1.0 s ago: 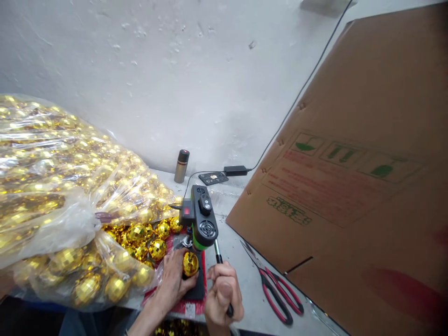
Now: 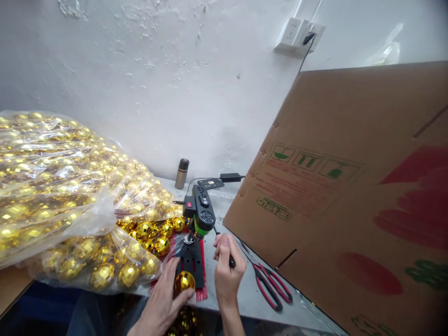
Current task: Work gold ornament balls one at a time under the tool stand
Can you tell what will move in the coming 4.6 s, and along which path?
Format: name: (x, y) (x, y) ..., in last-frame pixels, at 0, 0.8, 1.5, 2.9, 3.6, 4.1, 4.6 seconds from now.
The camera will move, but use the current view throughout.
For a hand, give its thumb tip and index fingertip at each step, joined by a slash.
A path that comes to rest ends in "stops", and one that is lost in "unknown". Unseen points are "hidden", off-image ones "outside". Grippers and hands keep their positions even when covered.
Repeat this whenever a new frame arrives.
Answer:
gold faceted ornament ball: (162, 245) (175, 251) (185, 256) (190, 263) (190, 262) (191, 265) hidden
right hand: (225, 234)/(216, 251) (227, 224)/(218, 246) (226, 230)/(216, 249) (222, 265)/(209, 276) (218, 269)/(207, 281) (226, 242)/(216, 259) (222, 250)/(213, 266)

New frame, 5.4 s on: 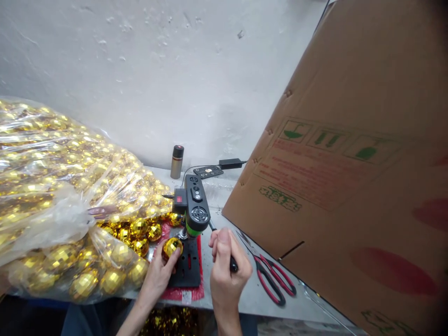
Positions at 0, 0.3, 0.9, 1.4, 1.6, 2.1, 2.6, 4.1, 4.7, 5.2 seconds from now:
drill press lever with black grip: (223, 246) (222, 248) (221, 251) (214, 254) (214, 255) (213, 254) (214, 251) (216, 252) (220, 251) (220, 250)
gold faceted ornament ball: (172, 248) (179, 251) (185, 254) (185, 256) (185, 256) (186, 256) (187, 255) hidden hidden hidden
gold faceted ornament ball: (154, 231) (154, 231) (154, 231) (154, 231) (154, 231) (154, 231) (154, 231) hidden (166, 236) (180, 253)
left hand: (180, 246)/(173, 241) (185, 254)/(177, 241) (186, 260)/(182, 242) (185, 263)/(182, 244) (185, 264)/(182, 245) (186, 264)/(182, 244) (186, 264)/(184, 245) (157, 238)/(164, 226) (166, 231)/(163, 227) (181, 258)/(174, 243)
right hand: (222, 232)/(213, 259) (222, 236)/(212, 262) (219, 243)/(210, 266) (214, 268)/(202, 279) (214, 269)/(202, 281) (213, 270)/(202, 282) (215, 270)/(204, 281) (216, 250)/(204, 267) (220, 242)/(206, 260) (219, 242)/(208, 261)

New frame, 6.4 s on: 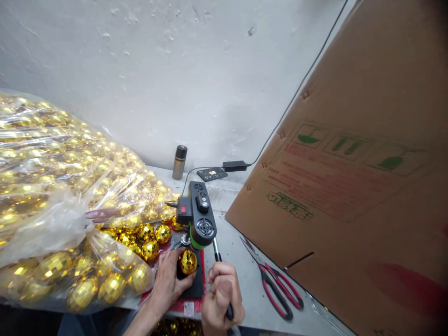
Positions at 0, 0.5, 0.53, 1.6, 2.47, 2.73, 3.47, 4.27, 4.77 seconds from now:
drill press lever with black grip: (219, 263) (220, 263) (219, 263) (211, 264) (222, 267) (221, 267) (230, 266) (227, 265) (220, 263)
gold faceted ornament ball: (162, 233) (162, 233) (162, 233) (162, 233) (165, 232) (166, 232) (175, 257) (185, 260) (187, 262)
left hand: (187, 271)/(185, 252) (187, 271)/(186, 252) (187, 271)/(186, 252) (190, 269)/(187, 250) (164, 225)/(164, 228) (171, 235)/(170, 225) (176, 253)/(169, 245) (187, 268)/(185, 249) (191, 271)/(188, 253)
right hand: (221, 279)/(208, 292) (221, 282)/(207, 294) (221, 282)/(208, 295) (215, 285)/(201, 295) (222, 268)/(212, 286) (222, 267)/(212, 290) (230, 254)/(218, 279) (227, 263)/(217, 286) (221, 281)/(208, 294)

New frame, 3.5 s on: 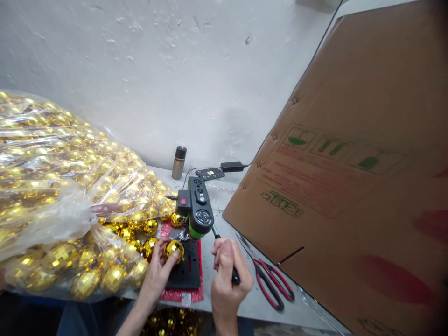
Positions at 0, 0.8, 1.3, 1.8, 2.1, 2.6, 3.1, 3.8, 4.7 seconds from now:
drill press lever with black grip: (225, 254) (222, 254) (216, 254) (215, 255) (216, 255) (216, 255) (215, 254) (224, 249) (225, 252)
gold faceted ornament ball: (174, 251) (183, 255) (185, 257) (186, 258) (186, 259) (187, 259) (187, 256) (182, 268) hidden
left hand: (174, 247)/(168, 240) (185, 263)/(184, 244) (189, 266)/(186, 249) (189, 267)/(187, 249) (190, 267)/(188, 249) (188, 268)/(187, 247) (189, 266)/(187, 247) (184, 281)/(182, 252) unknown
right hand: (224, 243)/(213, 265) (222, 251)/(212, 271) (216, 270)/(204, 282) (217, 272)/(204, 285) (218, 271)/(206, 284) (219, 270)/(205, 283) (217, 270)/(203, 280) (221, 244)/(212, 260) (224, 238)/(213, 259)

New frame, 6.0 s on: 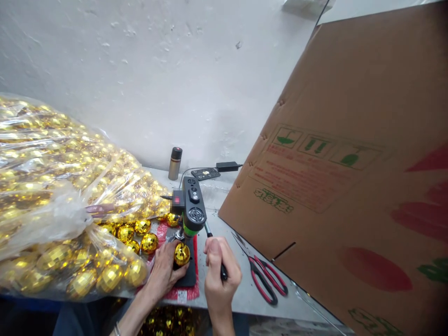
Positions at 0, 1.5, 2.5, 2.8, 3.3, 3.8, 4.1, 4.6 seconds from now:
drill press lever with black grip: (215, 250) (210, 250) (205, 253) (207, 253) (213, 250) stops
gold faceted ornament ball: (181, 254) (183, 257) (183, 255) (183, 256) (181, 306) hidden hidden hidden
gold faceted ornament ball: (149, 243) (149, 243) (149, 243) (149, 243) (149, 243) (157, 234) (171, 251) (182, 252)
left hand: (183, 263)/(182, 243) (183, 266)/(183, 248) (185, 267)/(184, 248) (183, 265)/(183, 245) (162, 260)/(162, 241) (164, 232)/(160, 229) (177, 251)/(169, 244) (182, 261)/(179, 243)
right hand: (213, 244)/(204, 262) (212, 266)/(199, 279) (207, 273)/(193, 282) (210, 264)/(198, 277) (212, 249)/(203, 269) (215, 243)/(204, 262) (215, 237)/(206, 259) (215, 243)/(203, 260)

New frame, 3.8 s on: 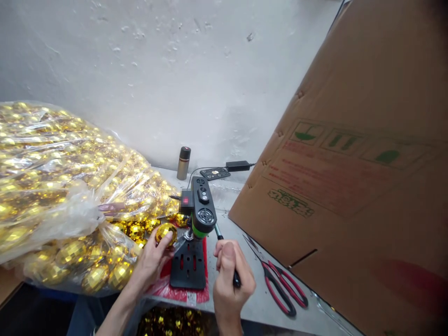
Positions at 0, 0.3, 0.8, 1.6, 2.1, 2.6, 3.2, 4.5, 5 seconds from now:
gold faceted ornament ball: (165, 234) (179, 253) (189, 255) (190, 258) (192, 260) (192, 260) (192, 259) (190, 287) hidden
gold faceted ornament ball: (153, 225) (153, 225) (153, 225) (153, 225) (153, 225) (153, 225) (153, 225) (153, 225) (165, 224)
left hand: (172, 232)/(168, 229) (185, 252)/(178, 244) (191, 263)/(187, 243) (190, 268)/(192, 247) (191, 270)/(193, 249) (192, 271)/(193, 251) (192, 270)/(194, 249) (171, 255)/(174, 238) (169, 229)/(167, 216)
right hand: (225, 247)/(213, 266) (225, 240)/(216, 263) (225, 247)/(212, 264) (221, 267)/(209, 281) (225, 267)/(211, 286) (223, 271)/(209, 286) (223, 272)/(209, 287) (221, 255)/(212, 272) (224, 252)/(214, 275)

